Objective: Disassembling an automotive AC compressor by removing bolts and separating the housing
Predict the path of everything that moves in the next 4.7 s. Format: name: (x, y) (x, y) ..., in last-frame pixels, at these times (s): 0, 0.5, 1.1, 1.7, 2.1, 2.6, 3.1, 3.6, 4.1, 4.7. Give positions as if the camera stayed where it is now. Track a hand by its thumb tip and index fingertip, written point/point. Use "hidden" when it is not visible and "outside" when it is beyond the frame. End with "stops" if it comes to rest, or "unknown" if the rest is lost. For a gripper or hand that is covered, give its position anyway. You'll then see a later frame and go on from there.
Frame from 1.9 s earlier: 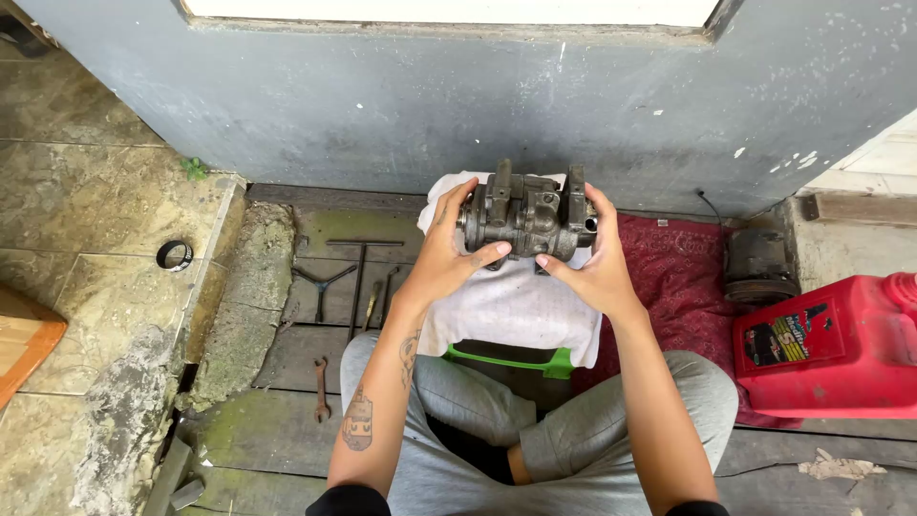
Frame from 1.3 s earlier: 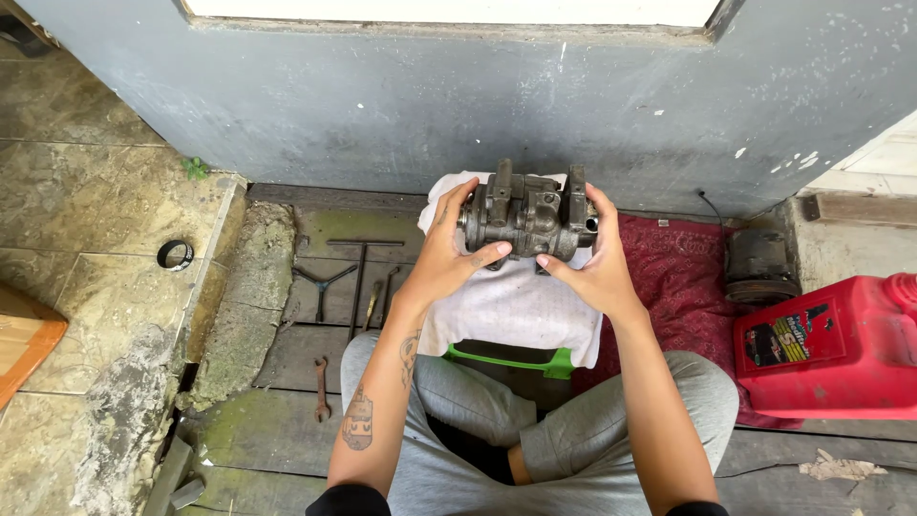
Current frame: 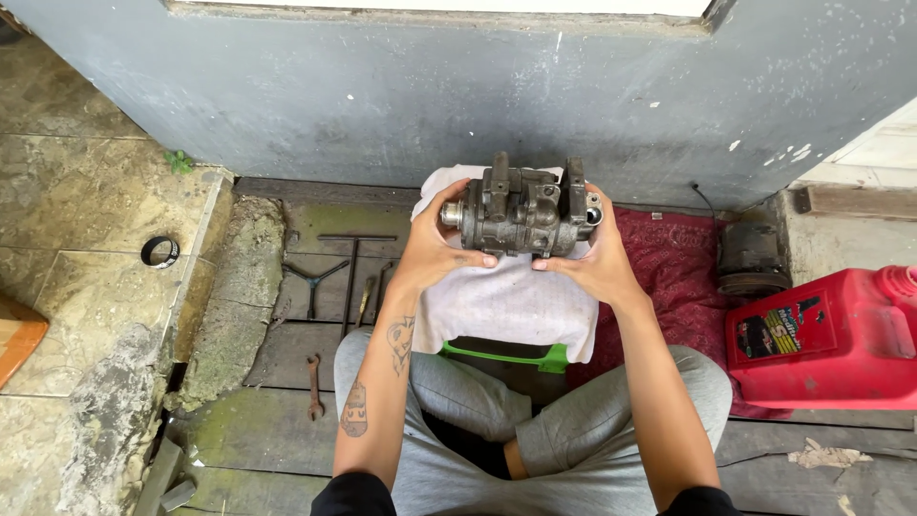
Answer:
gray metal AC compressor: (521, 214) (520, 206) (524, 212) (530, 229) stops
left hand: (496, 268)/(469, 182) (511, 258)/(461, 168) (517, 227)/(466, 200) (502, 215)/(473, 238) (490, 210)/(456, 234) (490, 256)/(471, 190) (493, 255)/(474, 191) (494, 256)/(475, 192) (493, 256)/(472, 198) (491, 263)/(473, 201)
right hand: (532, 269)/(583, 184) (535, 268)/(563, 196) (539, 246)/(562, 209) (537, 228)/(564, 239) (548, 226)/(576, 238) (547, 295)/(568, 194) (545, 298)/(569, 197) (545, 298)/(570, 198) (559, 281)/(582, 190) (558, 282)/(580, 196)

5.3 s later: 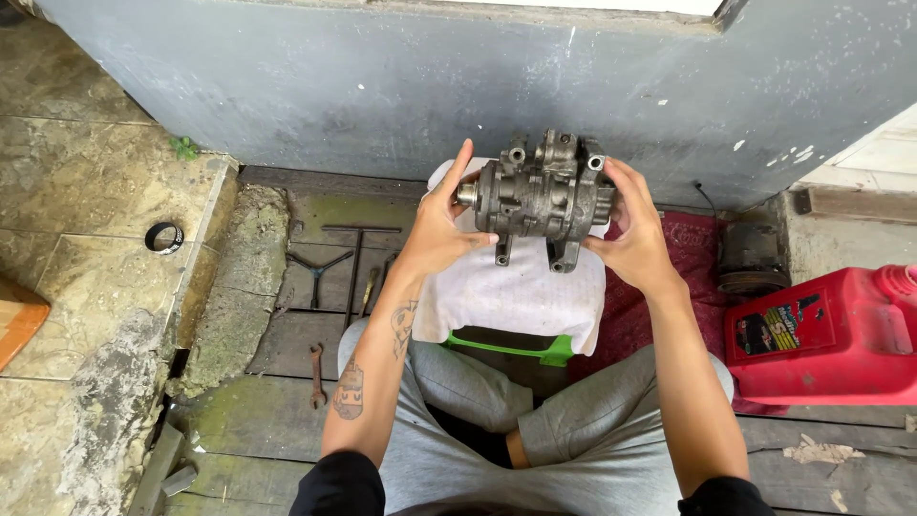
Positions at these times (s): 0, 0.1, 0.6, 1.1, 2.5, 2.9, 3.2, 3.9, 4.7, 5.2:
gray metal AC compressor: (542, 199) (542, 198) (535, 197) (531, 195) (553, 186) (560, 207) (575, 219) (576, 204) (570, 213) (570, 221)
left hand: (497, 239)/(469, 145) (494, 238)/(468, 147) (477, 230)/(484, 158) (472, 241)/(442, 146) (554, 239)/(487, 178) (583, 256)/(510, 203) (598, 268)/(527, 224) (604, 251)/(533, 211) (599, 257)/(530, 223) (593, 274)/(525, 237)
right hand: (570, 237)/(602, 162) (573, 228)/(603, 162) (573, 215)/(593, 174) (571, 233)/(603, 163) (589, 209)/(593, 164) (599, 207)/(593, 191) (603, 215)/(598, 201) (593, 212)/(591, 196) (598, 213)/(588, 190) (600, 209)/(594, 196)

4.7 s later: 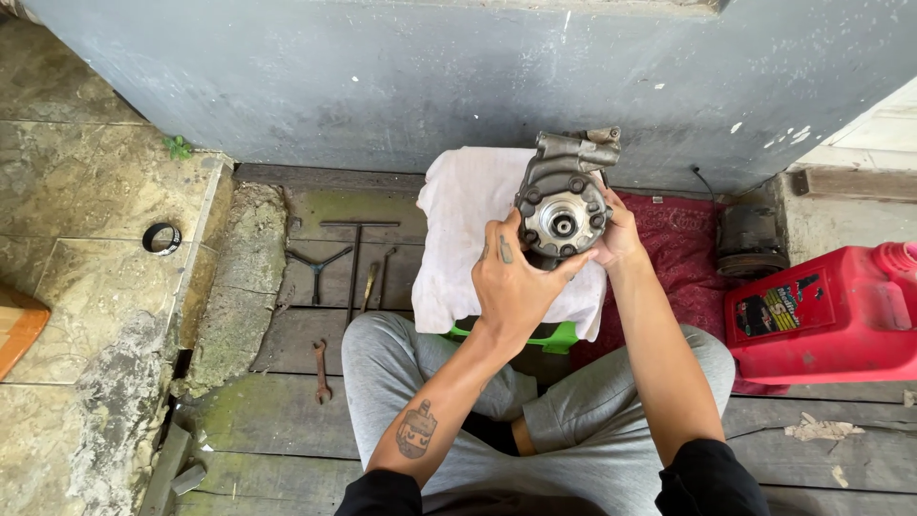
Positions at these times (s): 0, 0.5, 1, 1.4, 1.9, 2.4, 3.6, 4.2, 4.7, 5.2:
gray metal AC compressor: (563, 204) (563, 212) (546, 187) (536, 191) (534, 193) (534, 198) (528, 202) (517, 204) (519, 198) (529, 194)
left hand: (593, 249)/(523, 216) (588, 266)/(518, 231) (525, 262)/(476, 192) (486, 240)/(477, 166) (479, 232)/(479, 157) (498, 219)/(467, 154) (483, 161)/(497, 135) (469, 197)/(437, 159) (574, 267)/(477, 200) (567, 263)/(497, 195)
right hand: (591, 202)/(581, 179) (594, 198)/(587, 186) (577, 199)/(618, 133) (546, 219)/(621, 168) (542, 221)/(617, 176) (542, 261)/(576, 176) (498, 262)/(577, 214) (520, 289)/(553, 211) (548, 148)/(539, 138) (567, 154)/(547, 136)

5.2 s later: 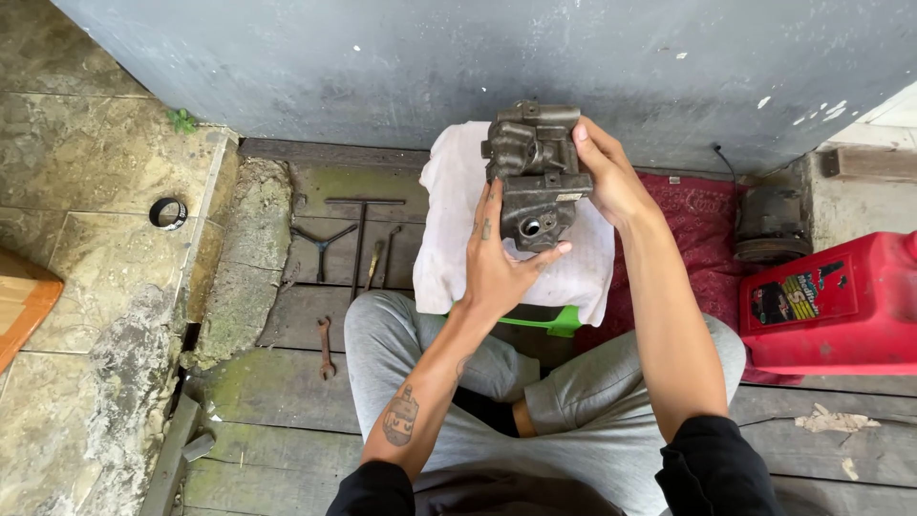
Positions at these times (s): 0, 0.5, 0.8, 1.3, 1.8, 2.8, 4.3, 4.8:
left hand: (574, 247)/(503, 174) (559, 249)/(506, 162) (561, 248)/(487, 163) (556, 218)/(487, 175) (519, 212)/(484, 134) (518, 234)/(494, 140) (499, 217)/(487, 149) (504, 217)/(491, 148)
right hand: (577, 131)/(557, 112) (586, 128)/(570, 112) (583, 131)/(567, 121) (587, 115)/(559, 94) (620, 143)/(602, 136) (572, 220)/(600, 150) (562, 233)/(601, 147) (561, 233)/(601, 148)

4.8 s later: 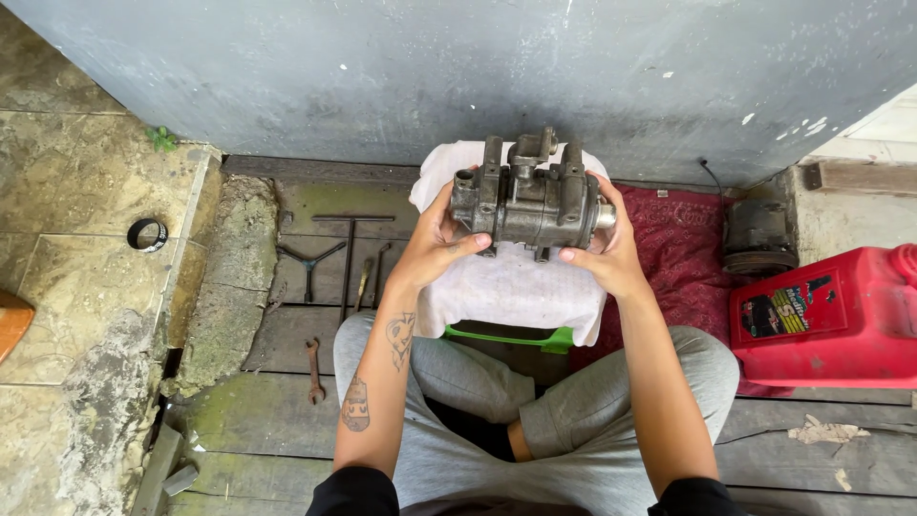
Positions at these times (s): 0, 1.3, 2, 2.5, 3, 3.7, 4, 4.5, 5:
left hand: (495, 244)/(480, 174) (489, 232)/(477, 175) (493, 208)/(471, 157) (488, 185)/(465, 178) (484, 182)/(463, 190) stops
right hand: (553, 257)/(590, 171) (569, 246)/(590, 173) (566, 237)/(591, 174) (588, 187)/(575, 205) (579, 192)/(574, 211) (573, 212)/(570, 206) stops

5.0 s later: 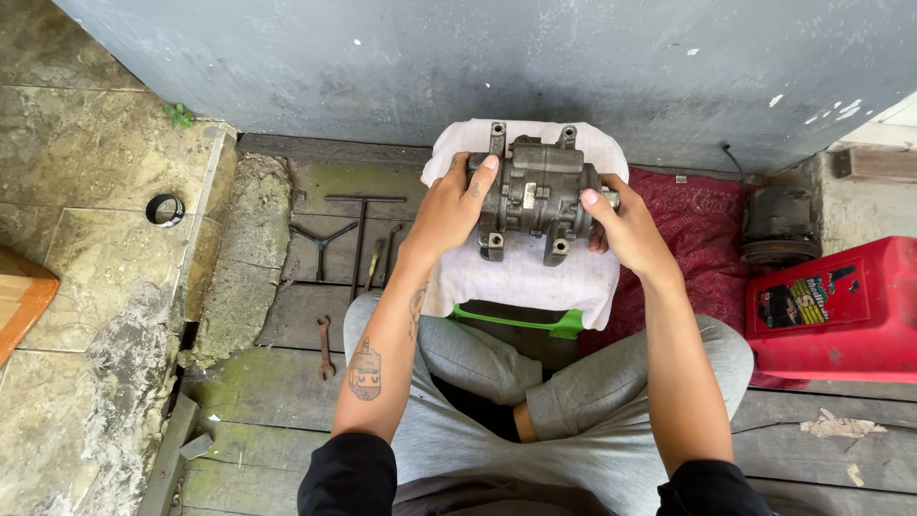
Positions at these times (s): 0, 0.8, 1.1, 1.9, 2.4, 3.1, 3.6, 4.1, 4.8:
rusty open-end wrench: (325, 347) (325, 347) (325, 348) (324, 350) (325, 251) (398, 195) (396, 239) (349, 240) (345, 259)
left hand: (495, 159)/(478, 165) (455, 166)/(460, 161) (416, 179)/(428, 170) (322, 336)/(314, 328) (334, 260)/(324, 264) (403, 197)/(395, 184) (399, 239)/(396, 237) (348, 239)/(352, 234) (344, 228)/(340, 223)

